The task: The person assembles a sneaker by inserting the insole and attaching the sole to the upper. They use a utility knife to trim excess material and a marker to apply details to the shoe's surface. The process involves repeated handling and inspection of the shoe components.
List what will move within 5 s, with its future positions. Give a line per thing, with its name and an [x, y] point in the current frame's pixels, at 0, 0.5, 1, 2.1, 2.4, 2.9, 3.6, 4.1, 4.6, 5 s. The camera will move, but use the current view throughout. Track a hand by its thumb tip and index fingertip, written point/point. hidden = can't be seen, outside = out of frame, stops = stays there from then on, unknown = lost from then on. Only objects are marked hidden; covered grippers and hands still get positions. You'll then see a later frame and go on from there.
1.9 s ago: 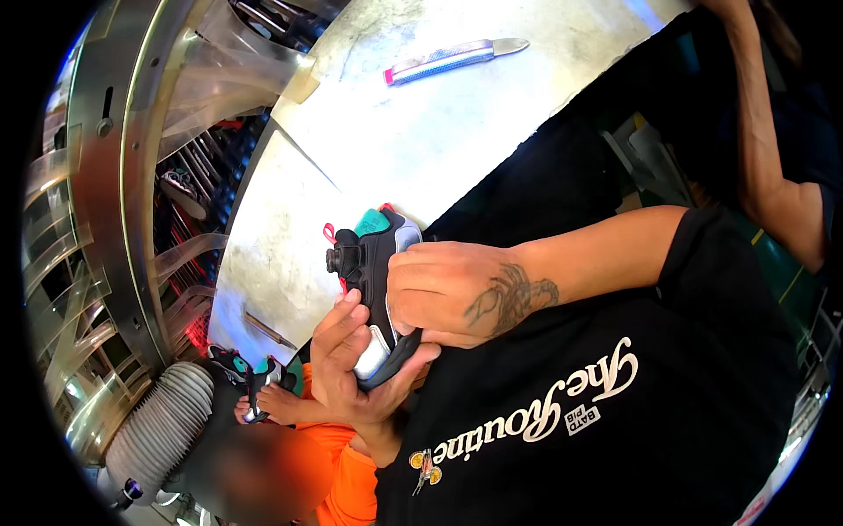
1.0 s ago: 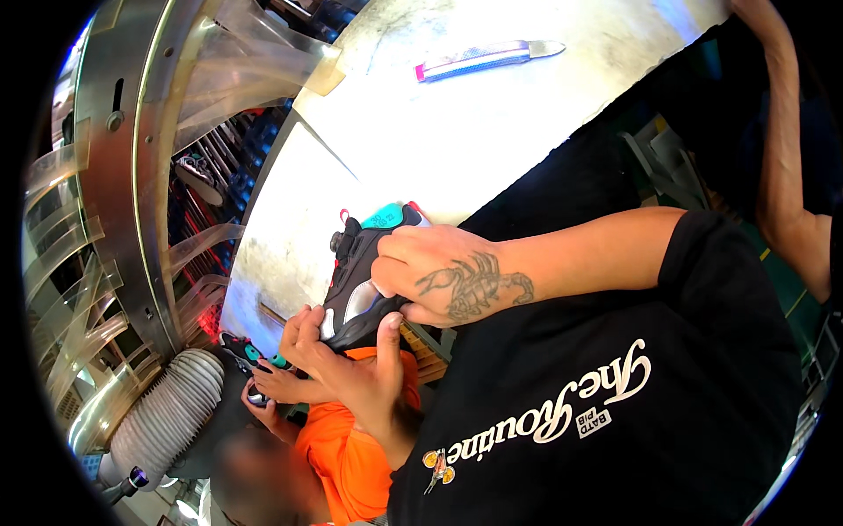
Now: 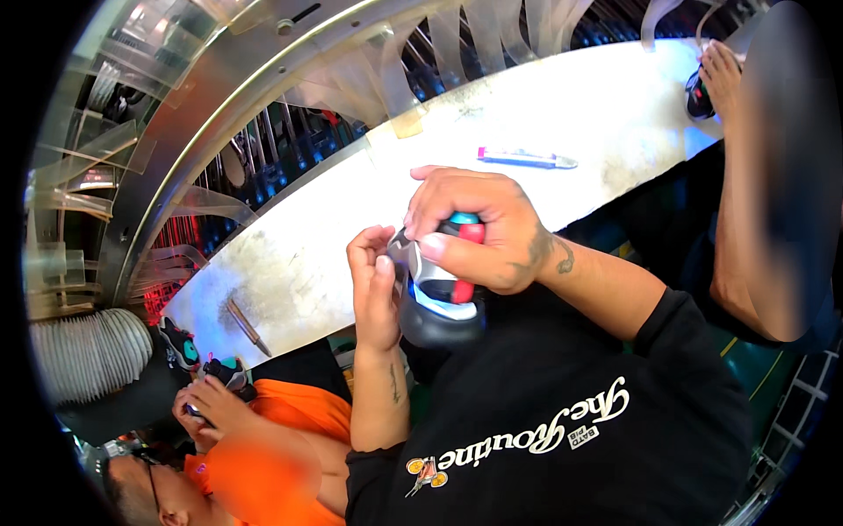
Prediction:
black and teal sneaker: [443, 283] [427, 239] [417, 258] [399, 249] [408, 261] [435, 266] [451, 250] [390, 279] [382, 267] [404, 265]
left hand: [381, 260]/[380, 229] [430, 312]/[422, 282] [426, 321]/[399, 268] [437, 299]/[381, 271] [437, 312]/[386, 295] [468, 328]/[395, 303] [482, 320]/[417, 281] [447, 355]/[366, 274] [443, 352]/[361, 266] [472, 347]/[388, 256]
right hand: [430, 258]/[429, 241] [375, 188]/[392, 188] [366, 218]/[383, 206] [433, 284]/[436, 253] [440, 300]/[445, 268] [459, 325]/[417, 208] [458, 308]/[437, 200] [429, 327]/[415, 297] [419, 320]/[400, 281] [426, 326]/[433, 298]

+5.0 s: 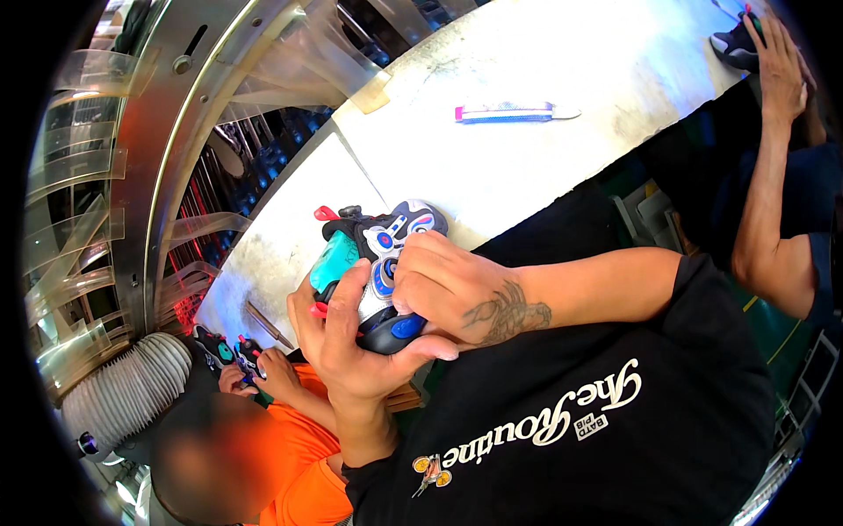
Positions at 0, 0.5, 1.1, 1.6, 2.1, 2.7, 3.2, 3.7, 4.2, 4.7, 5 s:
black and teal sneaker: [377, 274] [358, 279] [354, 282] [358, 278] [362, 276] [359, 260] [402, 197] [404, 198] [409, 206] [401, 205] [412, 206]
red-ended metal knife tool: [515, 113] [515, 113] [515, 113] [515, 113] [515, 113] [515, 113] [489, 117] [461, 147] [461, 153] [427, 199] [450, 123]
left hand: [462, 350]/[358, 267] [402, 337]/[339, 292] [378, 319]/[329, 289] [376, 314]/[334, 287] [386, 313]/[346, 285] [401, 300]/[282, 275] [404, 228]/[362, 170] [444, 231]/[379, 163] [422, 233]/[382, 175] stops
right hand: [410, 334]/[412, 306] [405, 308]/[380, 273] [394, 295]/[379, 247] [401, 296]/[378, 223] [388, 292]/[369, 220] [390, 247]/[374, 197] [481, 121]/[485, 99] [421, 115]/[445, 142] [423, 123]/[449, 148] [415, 233]/[406, 157] [398, 70]/[422, 131]

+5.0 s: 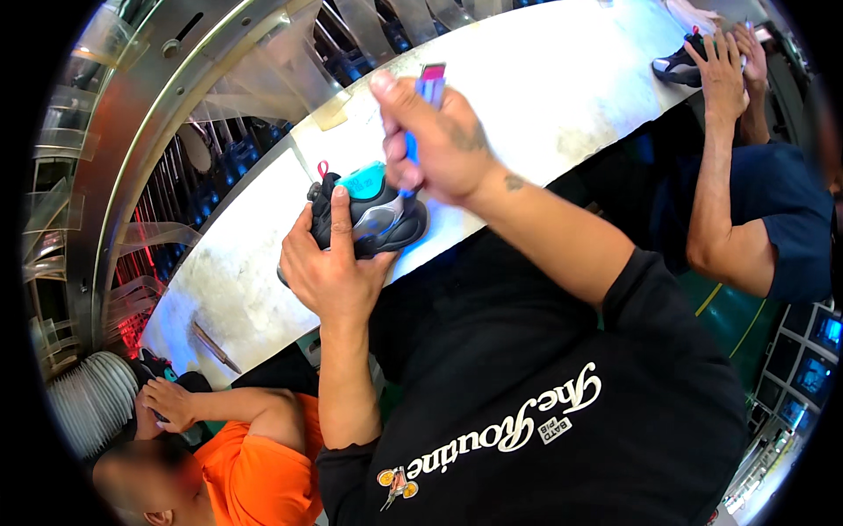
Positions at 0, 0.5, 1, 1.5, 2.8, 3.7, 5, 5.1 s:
black and teal sneaker: [369, 217] [385, 218] [383, 226] [368, 219] [315, 292] [283, 225] [363, 253] [370, 250]
red-ended metal knife tool: [421, 121] [418, 135] [461, 122] stops
left hand: [380, 247]/[341, 187] [399, 243]/[362, 188] [392, 253]/[364, 198] [391, 244]/[344, 196] [293, 327]/[264, 297] [268, 254]/[252, 236] [374, 286]/[313, 258] [374, 283]/[313, 256]
right hand: [378, 74]/[391, 133] [362, 102]/[388, 143] [421, 274]/[377, 173] [390, 259]/[369, 165] [373, 227]/[361, 169] [441, 204]/[434, 164] [399, 288]/[371, 211] [399, 285]/[371, 207]

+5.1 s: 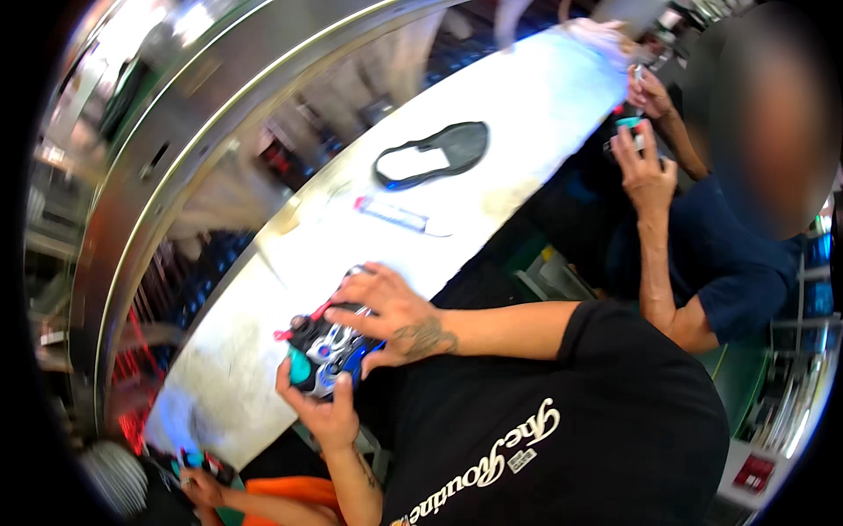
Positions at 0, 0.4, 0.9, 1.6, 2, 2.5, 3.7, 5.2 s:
black and teal sneaker: [336, 347] [420, 279] hidden hidden hidden hidden hidden hidden
left hand: [344, 375]/[287, 354] [419, 366]/[374, 315] [340, 327]/[315, 318] [311, 335]/[291, 333] stops
right hand: [366, 375]/[331, 312] [431, 324]/[434, 246] unknown

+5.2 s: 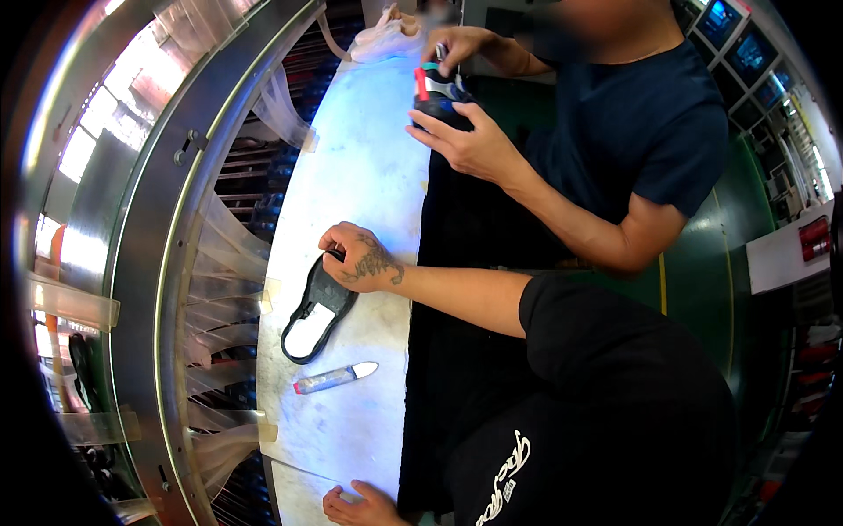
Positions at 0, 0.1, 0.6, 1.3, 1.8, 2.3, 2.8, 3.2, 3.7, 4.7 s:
black sole with white insert: [319, 310] [319, 311] [319, 310] [321, 307] [321, 307] [317, 317] [314, 439] [370, 467] [362, 459] [343, 477]
left hand: [350, 486]/[338, 493] [351, 486]/[339, 493] [354, 483]/[341, 491] [355, 480]/[342, 488] [355, 479]/[342, 486] [364, 483]/[347, 489] [346, 480]/[302, 493] [374, 504]/[348, 513] [372, 493]/[344, 505] [380, 499]/[394, 511]
right hand: [326, 258]/[325, 247] [326, 259]/[325, 248] [329, 259]/[326, 248] [335, 246]/[334, 219] [318, 225]/[316, 208] [325, 260]/[322, 249] [282, 407]/[274, 397] [288, 134]/[292, 125] [300, 109]/[311, 104] [367, 432]/[345, 404]

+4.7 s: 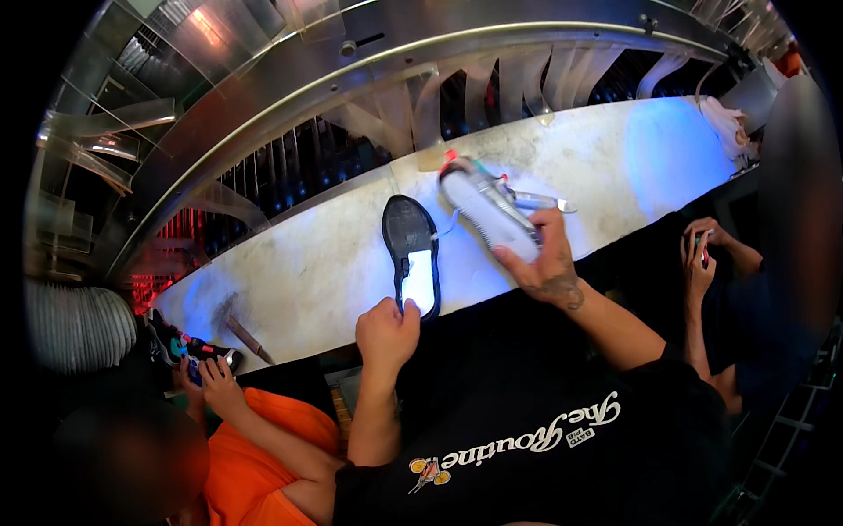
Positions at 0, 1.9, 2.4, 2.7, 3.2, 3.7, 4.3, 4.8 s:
black sole with white insert: [414, 254] [443, 279] [443, 279] [443, 279] [443, 279] [455, 274] [457, 277] [442, 263]
black and silver shoe upper: [490, 213] [323, 296] [325, 297] [324, 288] [329, 286] [374, 275] [387, 280] [390, 293]
left hand: [408, 301]/[396, 323] [334, 306]/[300, 281] [334, 313]/[301, 287] [334, 310]/[299, 283] [342, 309]/[306, 283] [392, 301]/[354, 268] [416, 260]/[417, 247] [425, 253]/[423, 247]

